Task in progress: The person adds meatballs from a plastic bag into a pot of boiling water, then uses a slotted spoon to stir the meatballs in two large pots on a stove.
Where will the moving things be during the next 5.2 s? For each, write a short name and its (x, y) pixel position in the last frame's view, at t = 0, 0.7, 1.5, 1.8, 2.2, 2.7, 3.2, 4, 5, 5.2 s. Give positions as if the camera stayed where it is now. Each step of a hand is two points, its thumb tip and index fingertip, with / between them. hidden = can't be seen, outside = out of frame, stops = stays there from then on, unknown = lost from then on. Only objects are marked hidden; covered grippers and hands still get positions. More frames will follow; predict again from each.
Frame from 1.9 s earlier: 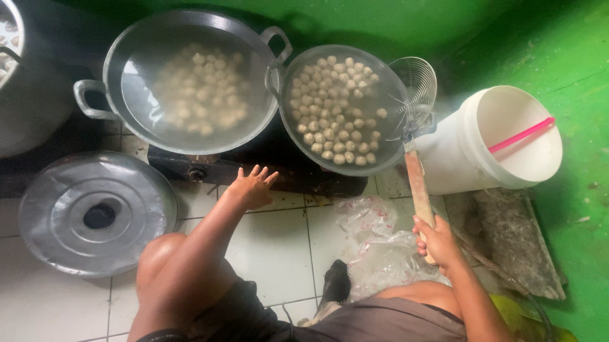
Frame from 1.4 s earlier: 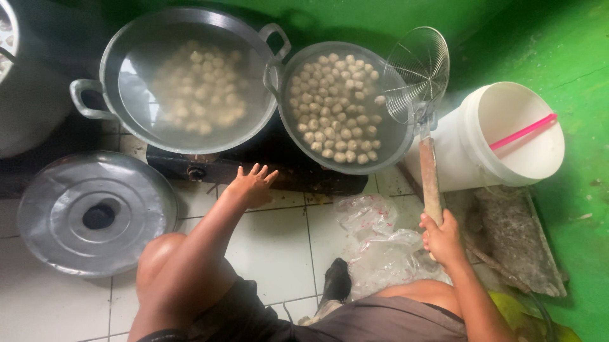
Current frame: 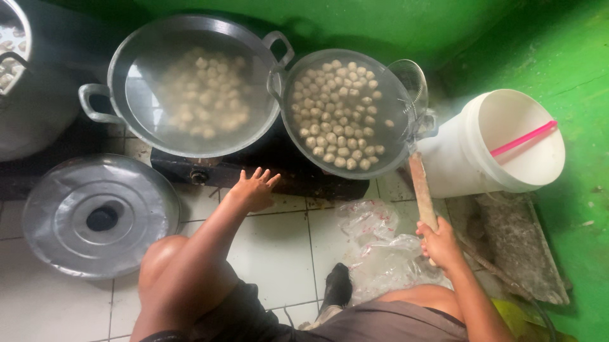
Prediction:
wire skimmer with wooden handle: (415, 161) (397, 166) (408, 155) (402, 153) (392, 147) (403, 144) (425, 155) (422, 156) (413, 159) (414, 157)
right hand: (419, 224)/(422, 227) (409, 226)/(411, 229) (409, 230)/(412, 220) (405, 230)/(408, 220) (400, 229)/(404, 220) (406, 221)/(415, 222) (417, 221)/(421, 218) stops

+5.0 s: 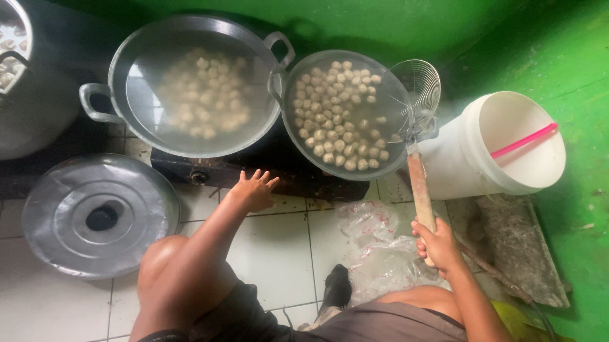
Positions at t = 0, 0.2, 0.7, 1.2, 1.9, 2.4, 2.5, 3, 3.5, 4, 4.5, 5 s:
wire skimmer with wooden handle: (414, 161) (414, 159) (429, 152) (422, 152) (409, 162) (407, 153) (411, 151) (426, 157) (411, 161) (426, 151) (416, 163) (409, 160)
left hand: (273, 206)/(277, 177) (273, 205)/(277, 177) (273, 205)/(276, 177) (273, 205)/(276, 178) (282, 195)/(288, 155) (273, 206)/(278, 183) (271, 205)/(275, 183) (278, 201)/(281, 165) (275, 202)/(281, 172) (272, 192)/(272, 150) (275, 206)/(278, 182) (274, 205)/(277, 183)

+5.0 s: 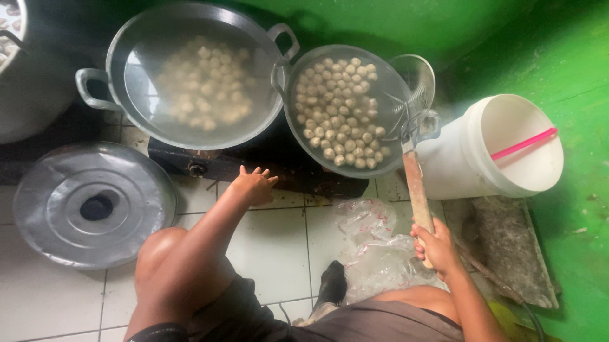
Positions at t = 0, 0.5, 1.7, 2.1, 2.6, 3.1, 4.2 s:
wire skimmer with wooden handle: (410, 159) (423, 147) (409, 155) (402, 150) (411, 146) (414, 160) (397, 151)
left hand: (273, 200)/(277, 177) (272, 195)/(277, 165) (272, 199)/(276, 175) (276, 195)/(281, 160) (276, 197)/(279, 159) (286, 196)/(292, 152) (282, 197)/(288, 154)
right hand: (414, 227)/(413, 221) (419, 221)/(425, 224) (414, 229)/(414, 219) (410, 229)/(412, 223) (413, 221)/(422, 217) (418, 227)/(423, 228) (408, 229)/(412, 228)

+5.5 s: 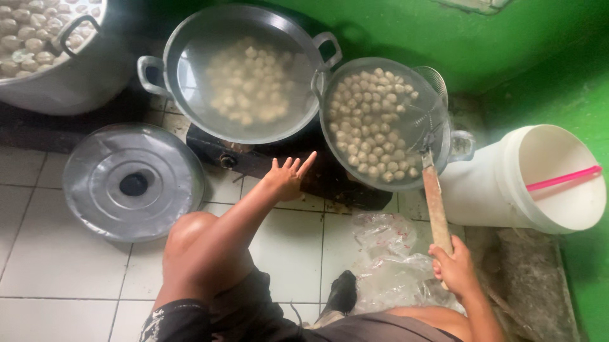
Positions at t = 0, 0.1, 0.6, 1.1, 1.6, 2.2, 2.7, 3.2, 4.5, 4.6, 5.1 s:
wire skimmer with wooden handle: (429, 175) (428, 174) (430, 163) (479, 144) (457, 171) (464, 170) (440, 178) (437, 172) (456, 177) (451, 177) (439, 174)
left hand: (303, 195)/(314, 153) (304, 197)/(314, 154) (303, 199)/(313, 160) (305, 196)/(314, 163) (303, 195)/(314, 163) (299, 200)/(309, 167) (301, 198)/(309, 166) (301, 197)/(310, 168) (302, 196)/(313, 159) (304, 195)/(315, 157) (310, 195)/(320, 153)
right hand: (431, 247)/(436, 246) (431, 247)/(435, 246) (433, 237)/(436, 243) (455, 225)/(457, 220) (450, 240)/(452, 243) (450, 238)/(454, 244) (442, 240)/(439, 239) (441, 244)/(435, 235) (446, 244)/(454, 241) (444, 245)/(450, 242) (442, 245)/(436, 236)

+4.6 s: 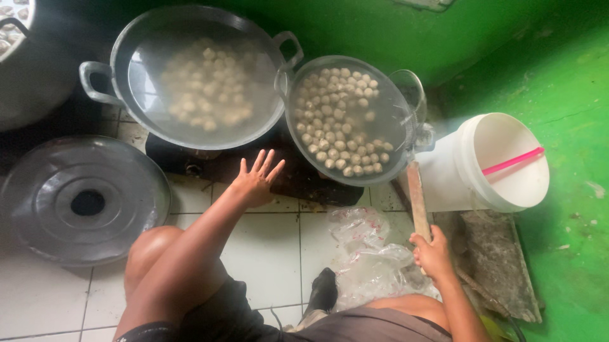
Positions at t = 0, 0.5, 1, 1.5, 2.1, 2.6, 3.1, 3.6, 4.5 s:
wire skimmer with wooden handle: (413, 169) (402, 168) (387, 158) (424, 160) (402, 171) (399, 168) (387, 160) (435, 152) (422, 155)
left hand: (274, 199)/(282, 160) (280, 198)/(287, 155) (278, 200)/(287, 156) (276, 199)/(283, 155) (277, 199)/(284, 157) (281, 200)/(290, 158) (284, 200)/(292, 159) (279, 200)/(287, 156) (281, 197)/(285, 172)
right hand: (412, 235)/(417, 232) (410, 236)/(404, 226) (399, 237)/(402, 238) (416, 228)/(423, 226) (410, 234)/(406, 227) (411, 241)/(406, 231) (402, 239)/(404, 237) (422, 226)/(424, 227) (421, 214)/(420, 214)

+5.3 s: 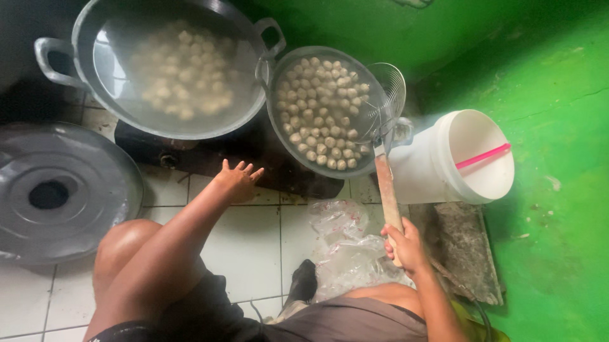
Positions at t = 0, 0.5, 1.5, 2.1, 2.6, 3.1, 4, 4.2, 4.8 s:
wire skimmer with wooden handle: (382, 162) (371, 163) (383, 165) (374, 154) (390, 149) (401, 155) (376, 166) (377, 164) (392, 158)
left hand: (254, 194)/(262, 168) (264, 193)/(275, 157) (272, 196)/(287, 156) (269, 194)/(282, 153) (266, 194)/(279, 151) (261, 191)/(272, 148) (270, 194)/(285, 150) (268, 194)/(283, 151) (267, 195)/(279, 147)
right hand: (387, 225)/(387, 227) (382, 237)/(384, 236) (388, 230)/(390, 228) (382, 232)/(385, 227) (390, 223)/(394, 223) (398, 218)/(404, 216) (385, 228)/(383, 224) (386, 231)/(383, 226) (392, 233)/(399, 226)

